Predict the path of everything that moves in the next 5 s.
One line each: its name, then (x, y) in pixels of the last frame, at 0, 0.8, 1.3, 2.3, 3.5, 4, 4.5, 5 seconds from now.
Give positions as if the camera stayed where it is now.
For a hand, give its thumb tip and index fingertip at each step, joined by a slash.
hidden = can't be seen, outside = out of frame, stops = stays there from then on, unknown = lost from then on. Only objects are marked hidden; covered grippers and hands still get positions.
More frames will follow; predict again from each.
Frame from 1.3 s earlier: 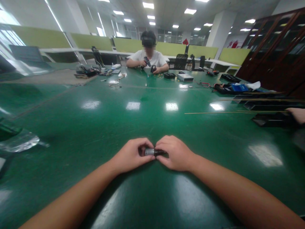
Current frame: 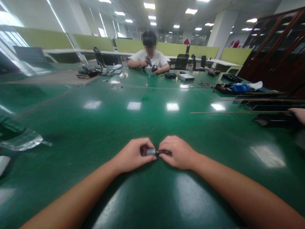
right hand: (161, 155)/(159, 154) (165, 155)/(163, 155) (166, 155)/(164, 154) (172, 151)/(170, 151) (159, 156)/(157, 154) (159, 156)/(158, 155) stops

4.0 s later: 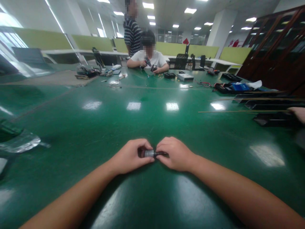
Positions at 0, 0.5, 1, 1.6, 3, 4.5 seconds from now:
right hand: (157, 158)/(156, 156) (159, 158)/(157, 157) (159, 158)/(158, 157) (163, 157)/(162, 157) (173, 155)/(171, 154) (158, 159)/(157, 157)

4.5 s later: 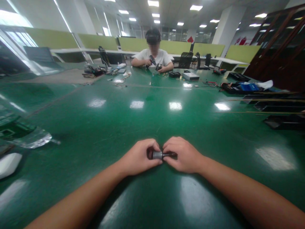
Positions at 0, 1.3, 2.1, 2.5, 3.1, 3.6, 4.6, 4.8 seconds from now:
right hand: (165, 159)/(164, 157) (168, 159)/(167, 157) (172, 158)/(171, 157) (174, 157)/(173, 157) (177, 156)/(176, 156) (171, 157)/(170, 156) (165, 160)/(164, 156) (165, 159)/(163, 156)

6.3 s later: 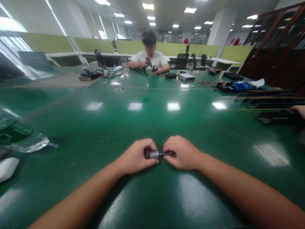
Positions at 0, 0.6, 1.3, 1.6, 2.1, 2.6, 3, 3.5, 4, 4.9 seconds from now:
right hand: (165, 158)/(164, 156) (168, 158)/(167, 157) (170, 158)/(169, 158) (172, 158)/(170, 158) (174, 157)/(173, 156) (175, 156)/(173, 156) (174, 157)/(173, 158) (177, 157)/(175, 157) (176, 154)/(174, 154) (163, 158)/(160, 152)

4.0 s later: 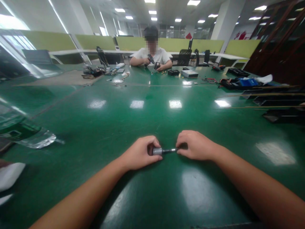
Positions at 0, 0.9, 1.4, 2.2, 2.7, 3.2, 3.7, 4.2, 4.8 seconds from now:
right hand: (179, 151)/(178, 150) (166, 154)/(164, 148) (171, 157)/(167, 151) (169, 157)/(165, 153) (169, 157)/(166, 153) (166, 156)/(164, 154) (166, 156)/(164, 154) (165, 157)/(163, 154) (168, 155)/(166, 154)

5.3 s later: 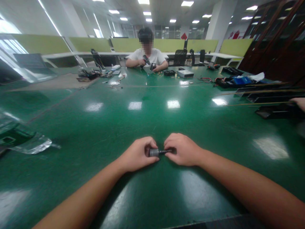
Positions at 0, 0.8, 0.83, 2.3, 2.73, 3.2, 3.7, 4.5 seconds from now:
right hand: (167, 155)/(166, 154) (170, 153)/(169, 153) (170, 153)/(169, 153) (161, 157)/(160, 153) (161, 155)/(159, 153) (163, 154)/(161, 153) (164, 154)/(162, 153) (167, 154)/(165, 153)

